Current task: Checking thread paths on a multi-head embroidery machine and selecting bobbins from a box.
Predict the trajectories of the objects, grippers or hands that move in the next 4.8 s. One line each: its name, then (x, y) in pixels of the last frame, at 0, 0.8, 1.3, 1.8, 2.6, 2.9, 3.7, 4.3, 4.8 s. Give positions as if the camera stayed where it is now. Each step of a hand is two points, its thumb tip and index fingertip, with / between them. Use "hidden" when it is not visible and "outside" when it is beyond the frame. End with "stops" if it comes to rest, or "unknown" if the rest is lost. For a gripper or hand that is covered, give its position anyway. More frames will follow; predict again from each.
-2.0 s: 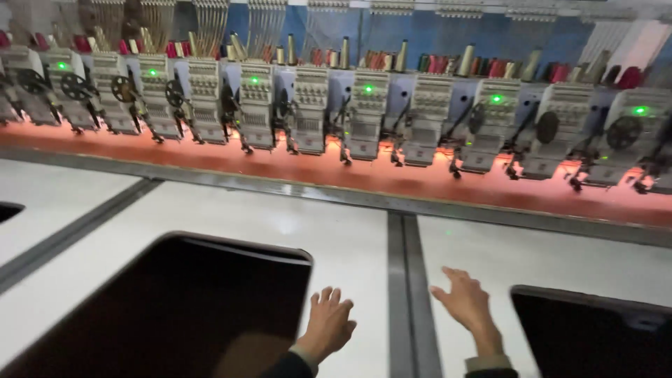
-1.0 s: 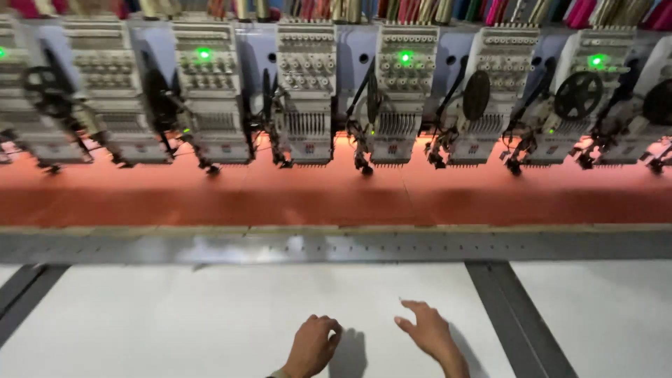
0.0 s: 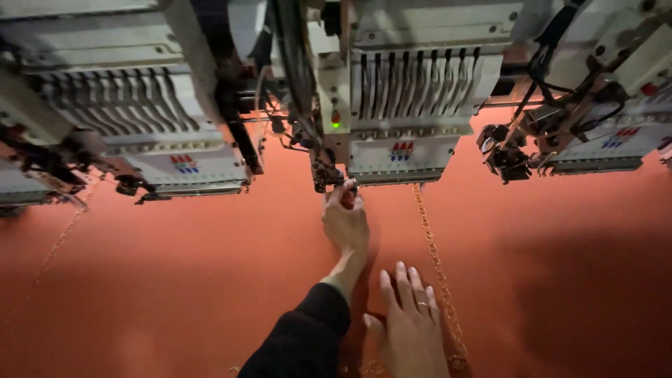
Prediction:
left hand: (355, 197)/(352, 182) (347, 205)/(355, 205) (331, 208)/(344, 212) (308, 297)/(311, 286) (315, 197)/(312, 194) (308, 204)/(316, 201) (287, 212)/(299, 206) outside unknown
right hand: (367, 315)/(383, 274) (365, 315)/(377, 280) (380, 313)/(390, 279) (391, 311)/(402, 276) (354, 288)/(372, 245) (358, 282)/(372, 240) (357, 296)/(374, 253) outside unknown

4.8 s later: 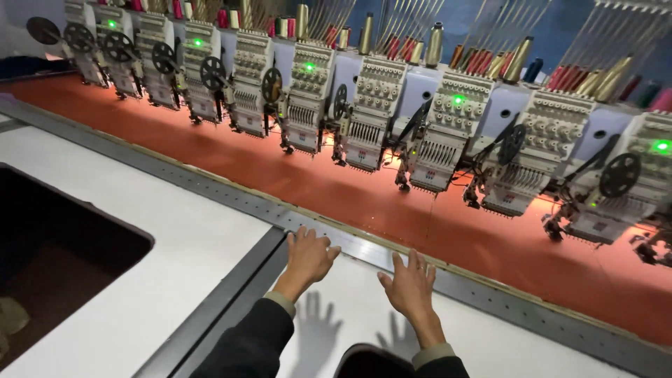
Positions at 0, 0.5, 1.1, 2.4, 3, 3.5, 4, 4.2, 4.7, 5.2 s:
left hand: (340, 248)/(329, 248) (238, 302)/(232, 302) (170, 272)/(180, 254) (328, 194)/(328, 196) (377, 176)/(378, 171) (376, 175)/(379, 174) (380, 162)/(381, 162) (361, 159)/(365, 160) (304, 180)/(306, 170) (313, 172)/(315, 174)
right hand: (383, 273)/(397, 254) (314, 292)/(338, 274) (268, 290)/(291, 274) (347, 208)/(360, 204) (384, 191)/(384, 196) (383, 195)/(384, 201) (376, 188)/(376, 194) (372, 188)/(372, 194) (320, 188)/(331, 183) (312, 186)/(324, 183)

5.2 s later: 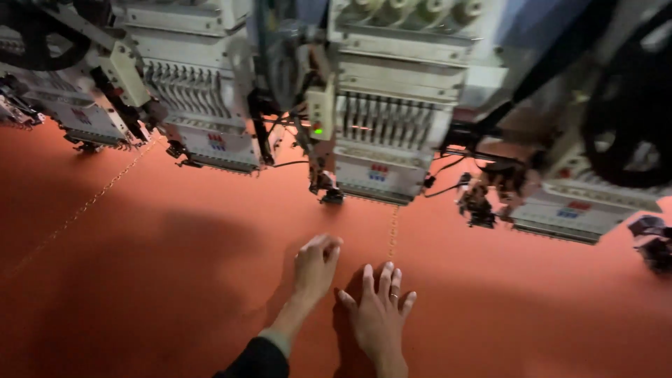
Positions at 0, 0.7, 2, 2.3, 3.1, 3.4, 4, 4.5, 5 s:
left hand: (336, 243)/(340, 240) (356, 185)/(356, 186) (361, 173)/(349, 183) (345, 182)/(340, 194) (290, 254)/(296, 248) (273, 199)/(266, 208) (269, 191)/(281, 189) (281, 169)/(283, 161) (296, 308)/(286, 283)
right hand: (340, 288)/(367, 265) (330, 299)/(357, 257) (331, 300)/(354, 271) (329, 298)/(354, 269) (348, 302)/(376, 269) (343, 313)/(366, 277) (345, 330)/(370, 290) (338, 331)/(365, 290) (315, 351)/(341, 307)

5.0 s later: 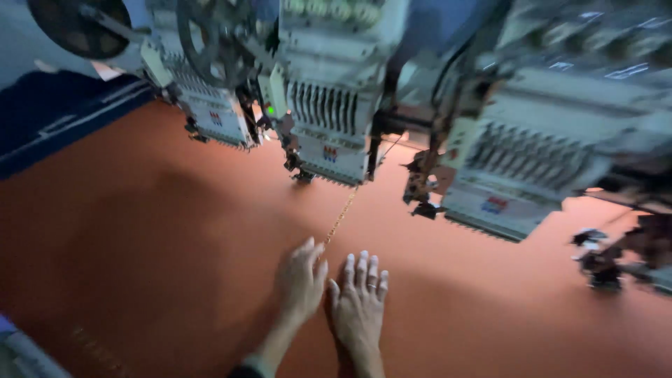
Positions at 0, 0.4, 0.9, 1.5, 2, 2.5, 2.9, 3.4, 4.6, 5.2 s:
left hand: (324, 260)/(319, 243) (304, 267)/(302, 240) (167, 303)/(168, 274) (127, 337)/(138, 295) outside outside unknown
right hand: (334, 284)/(353, 257) (299, 272)/(323, 253) (182, 300)/(207, 280) (140, 342)/(184, 329) outside unknown

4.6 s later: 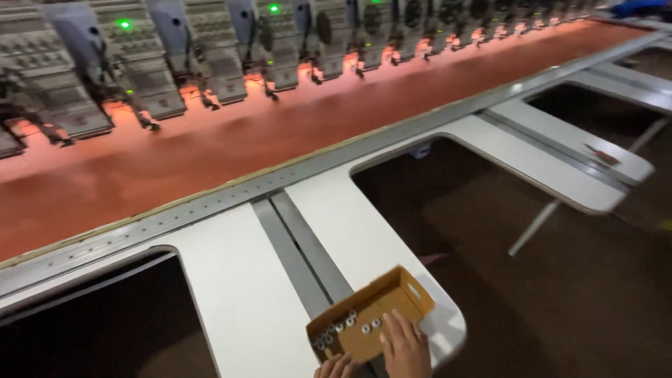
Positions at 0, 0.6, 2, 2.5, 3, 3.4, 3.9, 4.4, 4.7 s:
brown cardboard box: (370, 317) (345, 368) (340, 367) (332, 364) (325, 361) (332, 363) (332, 363) (332, 358) (335, 351)
left hand: (358, 370)/(358, 358) (366, 369)/(373, 355) (314, 375)/(323, 362) unknown
right hand: (383, 335)/(384, 315) (375, 339)/(364, 331) (362, 336)/(362, 319) unknown

